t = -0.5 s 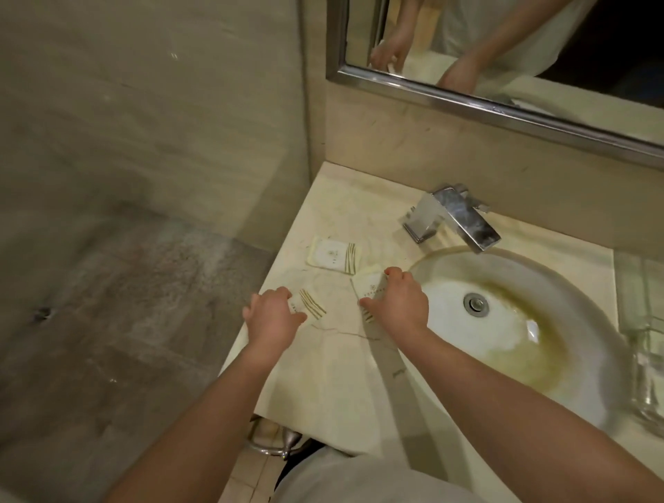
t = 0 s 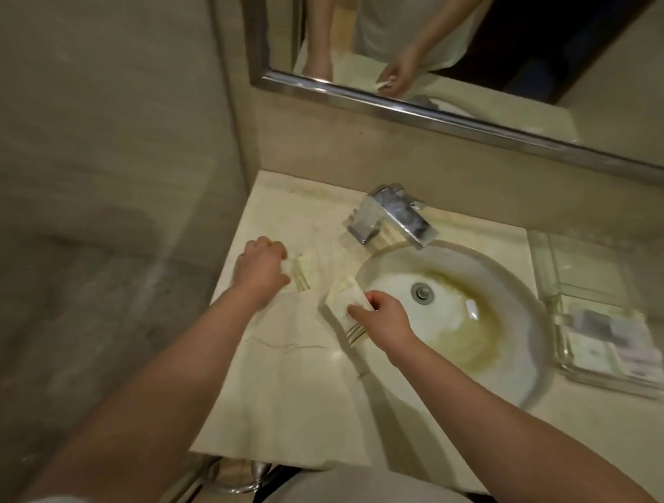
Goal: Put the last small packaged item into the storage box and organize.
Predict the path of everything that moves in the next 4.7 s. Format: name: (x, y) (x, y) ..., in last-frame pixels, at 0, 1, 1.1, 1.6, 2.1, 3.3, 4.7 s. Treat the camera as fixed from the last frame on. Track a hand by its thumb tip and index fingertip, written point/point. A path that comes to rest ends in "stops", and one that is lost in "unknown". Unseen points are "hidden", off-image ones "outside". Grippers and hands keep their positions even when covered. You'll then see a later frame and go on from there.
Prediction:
small cream packet with gold stripes: (349, 308) outside outside outside outside outside outside
small cream packet with gold stripes: (289, 273) outside outside outside outside outside outside
small cream packet with gold stripes: (296, 269) (604, 354) (624, 350) (621, 334) (621, 332) (630, 323) (627, 318)
left hand: (287, 279)/(281, 257) (596, 365)/(604, 362) (616, 360)/(623, 355) (613, 351)/(611, 342) (612, 346)/(608, 336) (611, 307)/(604, 312) (610, 358)/(604, 321)
right hand: (352, 309)/(357, 312) outside outside outside/(660, 363) (649, 365)/(661, 360) outside (629, 344)/(624, 320)

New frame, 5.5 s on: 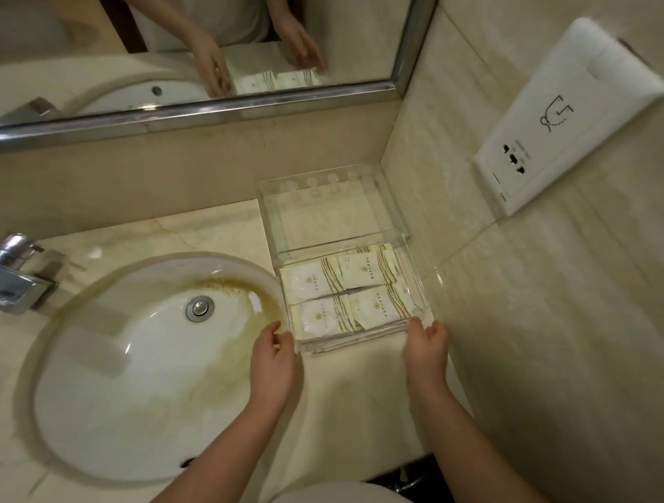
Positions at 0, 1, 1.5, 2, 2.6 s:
clear plastic storage box drawer: (350, 297) (350, 289) (348, 276) (339, 254) (331, 227)
left hand: (286, 330)/(283, 320) (291, 266)/(287, 281) (319, 330)/(301, 301) (308, 299)/(275, 276) (302, 272)/(285, 248)
right hand: (411, 317)/(431, 318) (409, 302)/(430, 294) (410, 295)/(429, 285) (387, 283)/(417, 265) (375, 255)/(398, 244)

